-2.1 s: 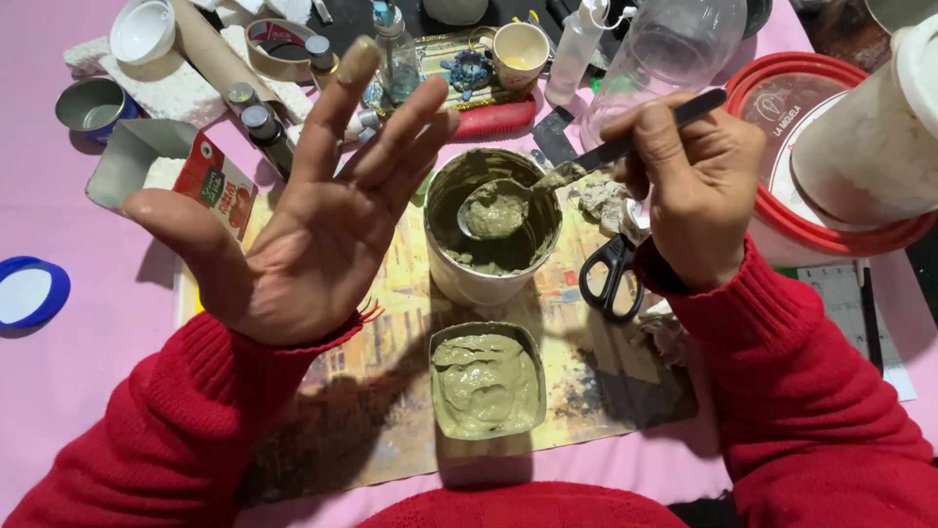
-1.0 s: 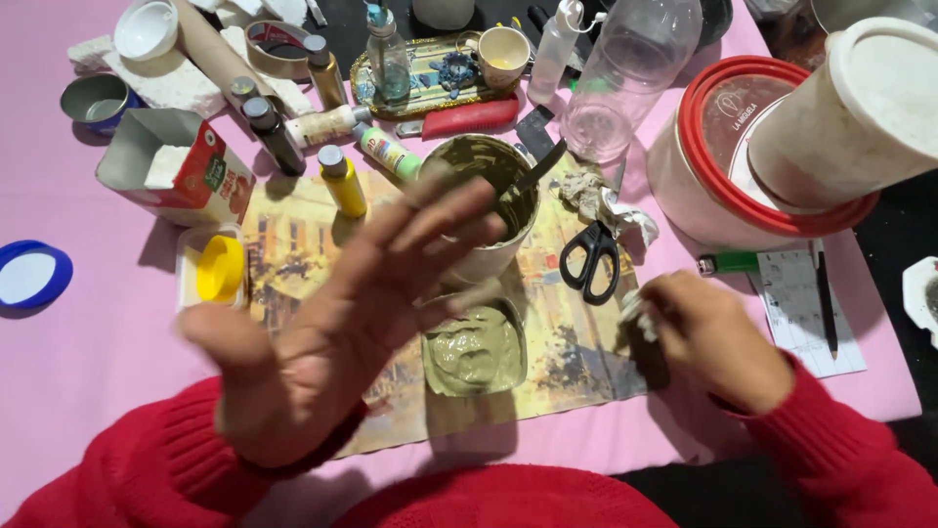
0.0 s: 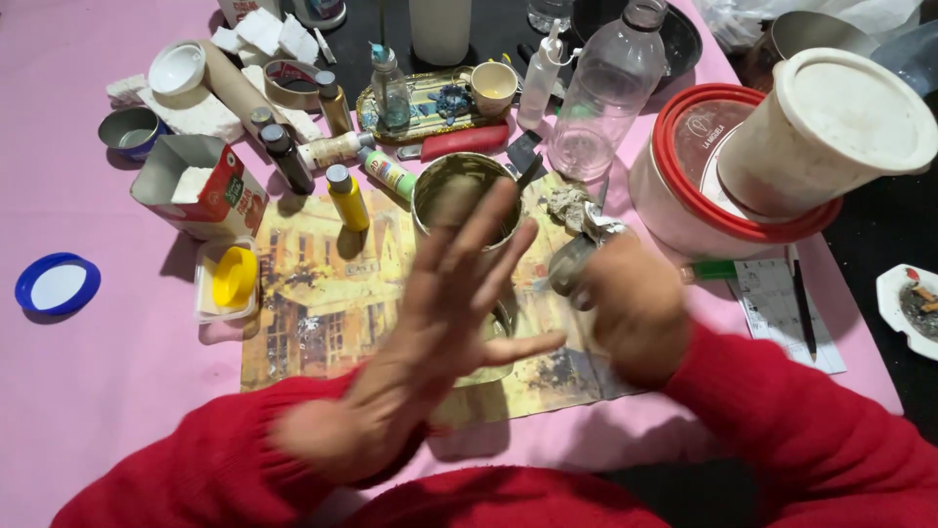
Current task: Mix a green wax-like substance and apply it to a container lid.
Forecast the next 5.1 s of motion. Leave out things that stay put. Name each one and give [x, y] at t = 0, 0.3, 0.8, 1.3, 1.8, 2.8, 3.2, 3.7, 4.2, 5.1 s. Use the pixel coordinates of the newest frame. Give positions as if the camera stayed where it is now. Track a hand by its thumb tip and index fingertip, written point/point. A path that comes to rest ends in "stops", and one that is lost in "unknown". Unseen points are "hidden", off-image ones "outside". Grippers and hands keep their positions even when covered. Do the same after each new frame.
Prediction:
metal spoon: [525, 176] [525, 176] [525, 176] [525, 176] [525, 176] [473, 194] [484, 180] [504, 218] [538, 244] [531, 253]
white cylindrical mixing tub: [465, 214] [465, 214] [465, 214] [465, 214] [465, 214] [456, 225] [443, 220] [440, 214] [444, 209] [440, 198]
crumpled stained tissue: [582, 290] [493, 362] [539, 223] [506, 301] [567, 322] hidden hidden hidden [525, 210] [525, 210]
left hand: [424, 224]/[473, 182] [353, 295]/[542, 261] [283, 260]/[520, 269] [355, 260]/[524, 284] [518, 464]/[556, 308] [457, 290]/[429, 168] [431, 227]/[394, 171] [435, 230]/[394, 173] [442, 231]/[403, 174] [449, 240]/[407, 158]
right hand: [515, 356]/[526, 322] [525, 367]/[533, 327] [556, 217]/[520, 194] [511, 276]/[514, 257] [529, 282]/[497, 305] [474, 200]/[475, 192] [519, 219]/[512, 190] [558, 201]/[540, 208] [607, 226]/[583, 240] [594, 245]/[564, 256]

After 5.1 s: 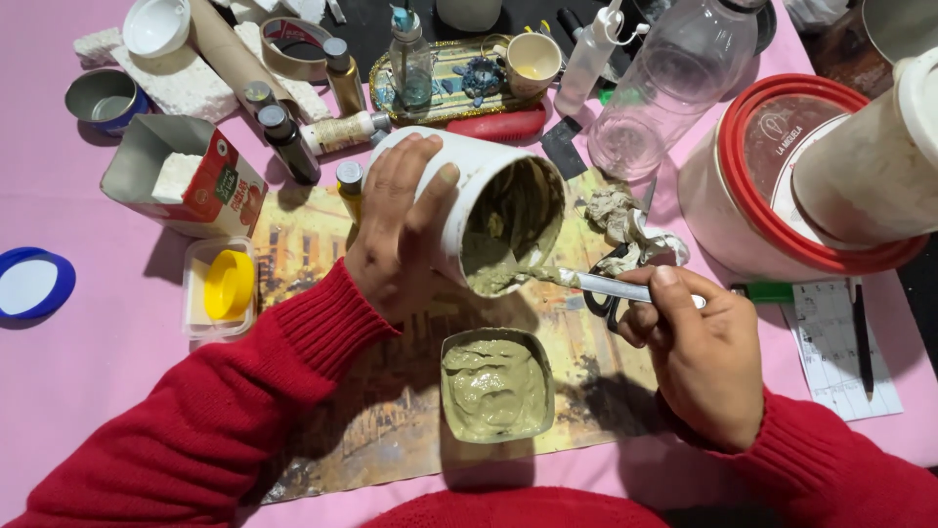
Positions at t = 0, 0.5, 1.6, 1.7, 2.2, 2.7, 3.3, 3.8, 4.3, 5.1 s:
metal spoon: [586, 282] [623, 244] [667, 304] [690, 260] [550, 302] [596, 273] [581, 273] [593, 369] [591, 378] [571, 170]
white cylindrical mixing tub: [481, 210] [484, 187] [491, 197] [491, 209] [492, 250] [493, 240] [495, 229] [494, 203] [493, 212] [493, 212]
left hand: [488, 260]/[448, 169] [489, 279]/[410, 137] [493, 305]/[414, 141] [502, 282]/[408, 159] [491, 275]/[420, 203] [500, 288]/[426, 199] [499, 275]/[414, 176] [435, 181]/[457, 142] [424, 410]/[372, 253] [446, 323]/[494, 326]
right hand: [663, 275]/[622, 282] [731, 245]/[696, 258] [825, 274]/[763, 299] [866, 233]/[792, 265] [589, 332]/[578, 293] [694, 263]/[651, 270] [671, 263]/[641, 276] [763, 366]/[709, 359] [753, 414]/[707, 376] [712, 118]/[667, 151]

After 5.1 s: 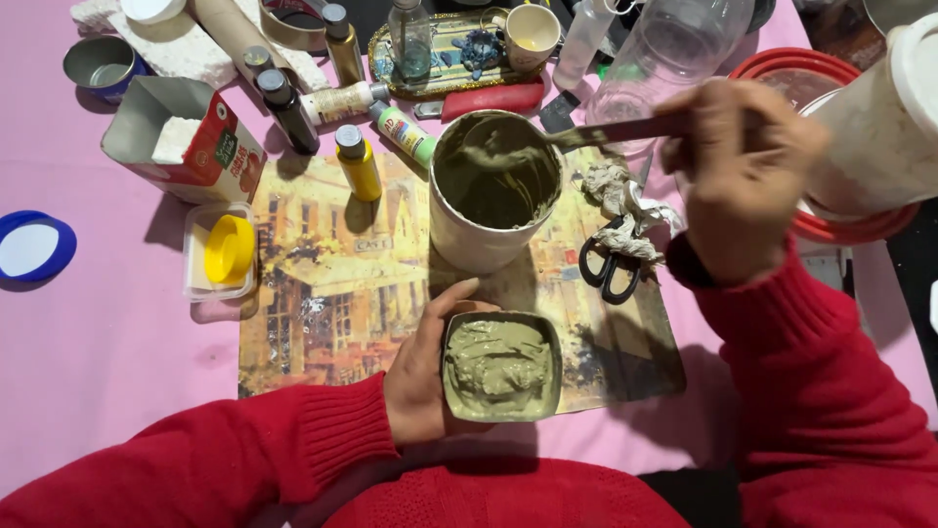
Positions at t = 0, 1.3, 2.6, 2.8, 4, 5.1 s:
metal spoon: [579, 136] [529, 176] stops
small square container of green paste: [501, 365] [488, 354] [493, 351] [492, 352] [484, 348] [484, 335]
left hand: [447, 296]/[494, 302] [427, 290]/[478, 291] [429, 286]/[477, 287] [436, 282]/[497, 300] [513, 412]/[458, 288] [520, 401]/[456, 275]
right hand: [725, 82]/[676, 120] [687, 282]/[595, 270] [627, 346]/[599, 302] [610, 444]/[564, 340] [564, 380]/[510, 282] [595, 372]/[515, 282]

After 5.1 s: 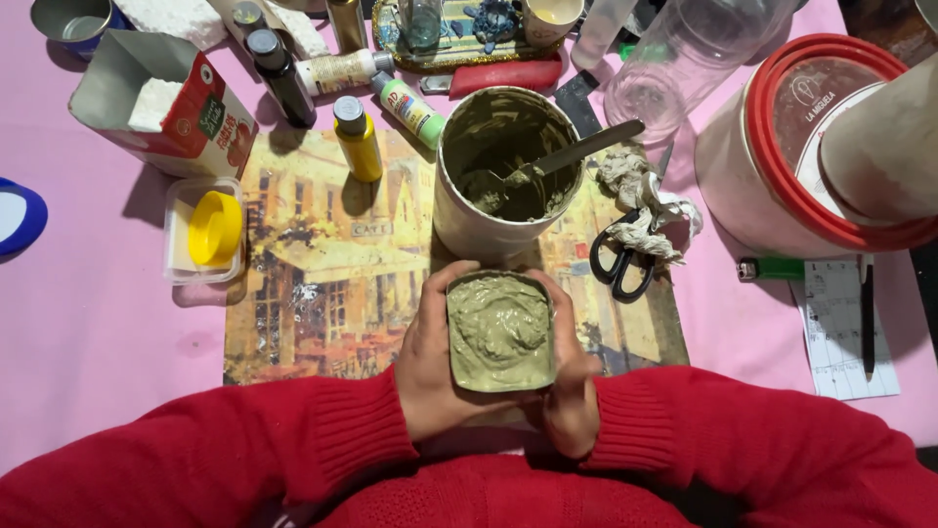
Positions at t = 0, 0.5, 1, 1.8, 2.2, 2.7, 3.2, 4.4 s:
small square container of green paste: [500, 331] [501, 331] [500, 338] [499, 330] [504, 328] [504, 341] [506, 353] [509, 357]
left hand: [530, 398]/[469, 266] [532, 399]/[470, 268] [527, 417]/[462, 261] [394, 310]/[445, 259] [413, 306]/[477, 276] [421, 318]/[482, 285] [422, 334]/[483, 286] [417, 322]/[486, 294]
right hand: [616, 375]/[529, 275] [590, 342]/[529, 276] [602, 344]/[521, 274] [612, 316]/[513, 274] [610, 313]/[502, 276] [613, 330]/[518, 281] [615, 335]/[516, 289] [616, 329]/[518, 290]

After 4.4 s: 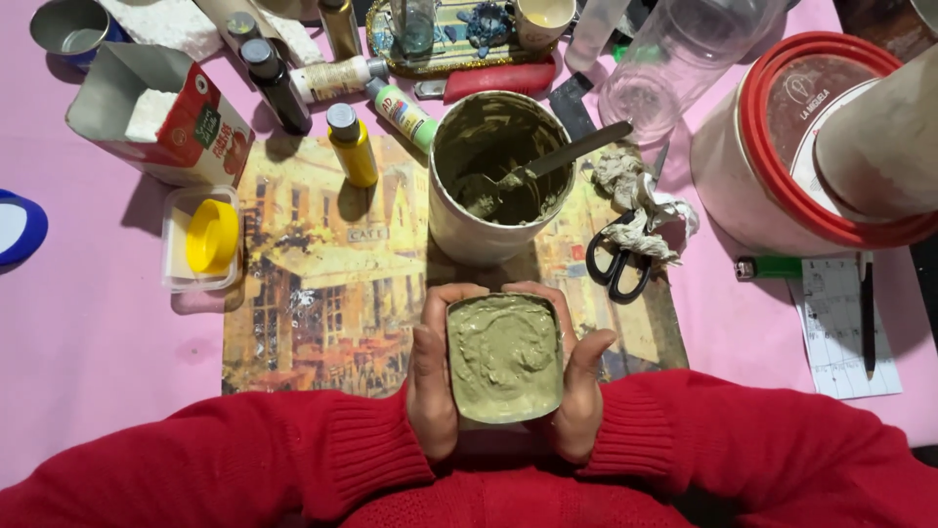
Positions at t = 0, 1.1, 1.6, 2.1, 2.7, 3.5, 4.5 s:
small square container of green paste: [504, 358] [504, 355] [502, 354] [503, 355] [499, 341] stops
left hand: [411, 325]/[481, 296] [416, 316]/[480, 297] [419, 318]/[479, 295] [419, 316]/[483, 296] [415, 311]/[479, 299] [437, 380]/[454, 275] [510, 410]/[477, 283]
right hand: [610, 328]/[513, 292] [607, 321]/[510, 294] [610, 319]/[513, 290] [606, 321]/[510, 289] [601, 318]/[509, 292] [629, 352]/[524, 286] [491, 427]/[506, 289]

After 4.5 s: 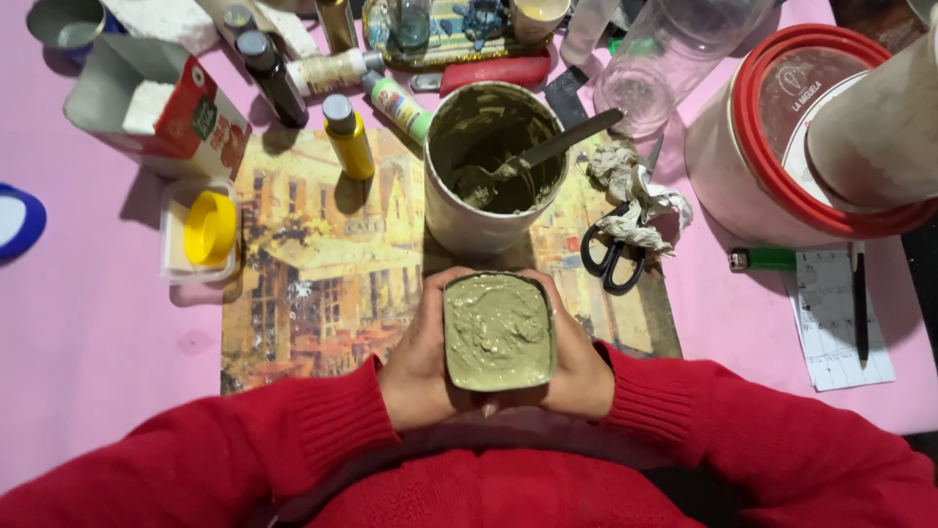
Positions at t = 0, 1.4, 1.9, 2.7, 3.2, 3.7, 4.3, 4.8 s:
left hand: [507, 402]/[474, 275] [509, 390]/[474, 279] [452, 298]/[480, 289] [497, 348]/[479, 288] [507, 384]/[481, 286] [466, 323]/[482, 293] [508, 389]/[475, 279] [508, 397]/[481, 292]
right hand: [489, 418]/[503, 282] [491, 402]/[506, 287] [488, 401]/[505, 286] [489, 401]/[505, 285] [487, 396]/[505, 288] [489, 402]/[506, 285] stops

